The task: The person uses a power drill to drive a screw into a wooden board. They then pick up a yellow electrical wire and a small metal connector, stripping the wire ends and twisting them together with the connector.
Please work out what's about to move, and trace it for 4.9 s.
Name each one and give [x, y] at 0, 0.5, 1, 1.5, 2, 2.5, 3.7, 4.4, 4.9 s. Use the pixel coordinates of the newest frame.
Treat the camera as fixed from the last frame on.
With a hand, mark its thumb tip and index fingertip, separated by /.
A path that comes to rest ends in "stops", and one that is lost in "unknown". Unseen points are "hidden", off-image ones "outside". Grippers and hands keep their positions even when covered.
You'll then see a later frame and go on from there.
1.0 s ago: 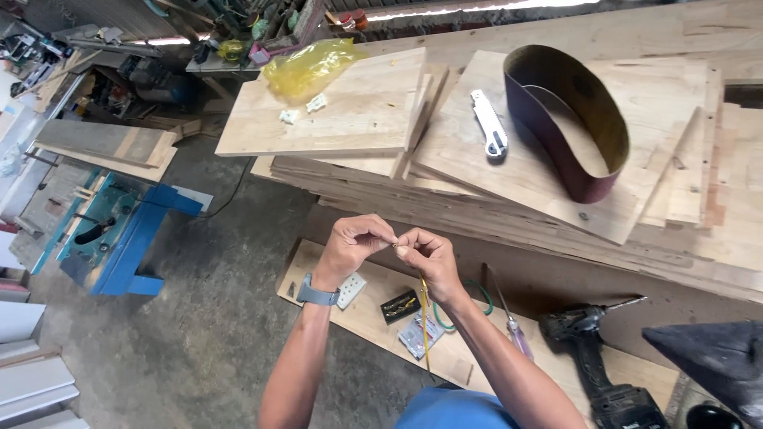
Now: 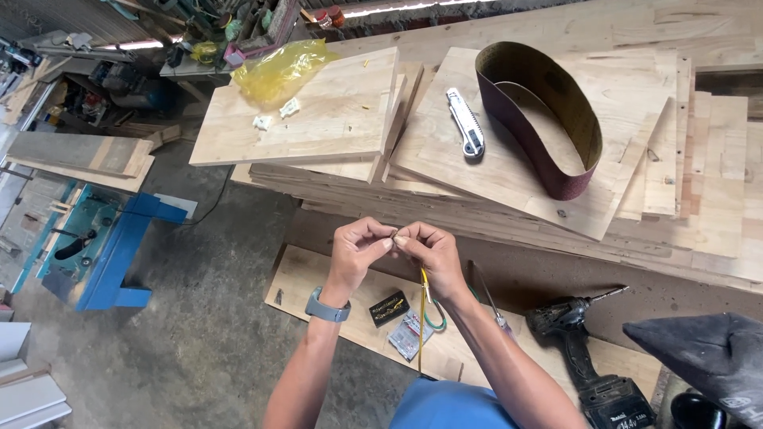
yellow electrical wire: [424, 284] [423, 282] [422, 288] [415, 306] [411, 310] [411, 313] [399, 317] [405, 320] [389, 316]
left hand: [393, 241]/[395, 235] [390, 244]/[392, 237] [388, 246]/[393, 241] [385, 253]/[389, 255] [378, 259]/[386, 264] [383, 259]/[388, 259] [381, 268]/[383, 268] [366, 268]/[376, 265] [372, 271]/[371, 285]
right hand: [392, 237]/[393, 240] [397, 242]/[397, 244] [392, 248]/[395, 250] [392, 260]/[392, 260] [389, 267]/[392, 267] [393, 262]/[389, 259] [389, 270]/[390, 269] [388, 278]/[396, 266] [380, 284]/[381, 279]

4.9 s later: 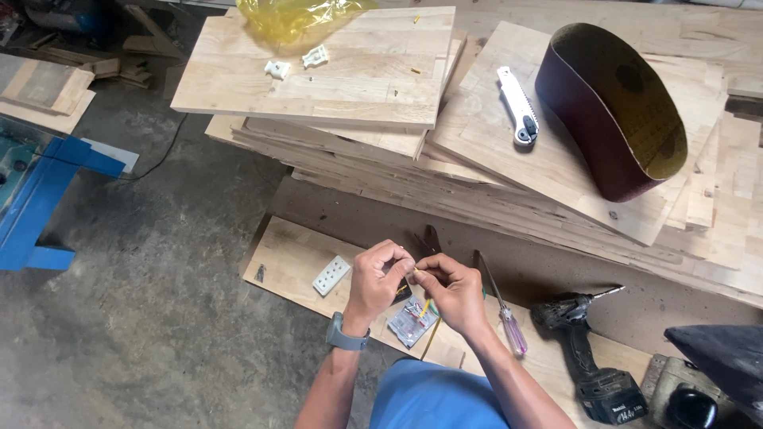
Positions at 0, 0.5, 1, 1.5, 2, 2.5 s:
yellow electrical wire: [427, 306] [443, 305] [442, 307] [434, 307] [417, 304] [420, 310]
left hand: [414, 257]/[412, 271] [383, 234]/[395, 236] [422, 271]/[432, 262] [425, 266]/[427, 270] [447, 277]/[444, 282] [455, 280]/[452, 284]
right hand: [413, 271]/[414, 265] [429, 268]/[429, 268] [428, 274]/[432, 250] [425, 278]/[434, 250] [455, 272]/[449, 271] [469, 283]/[472, 288]

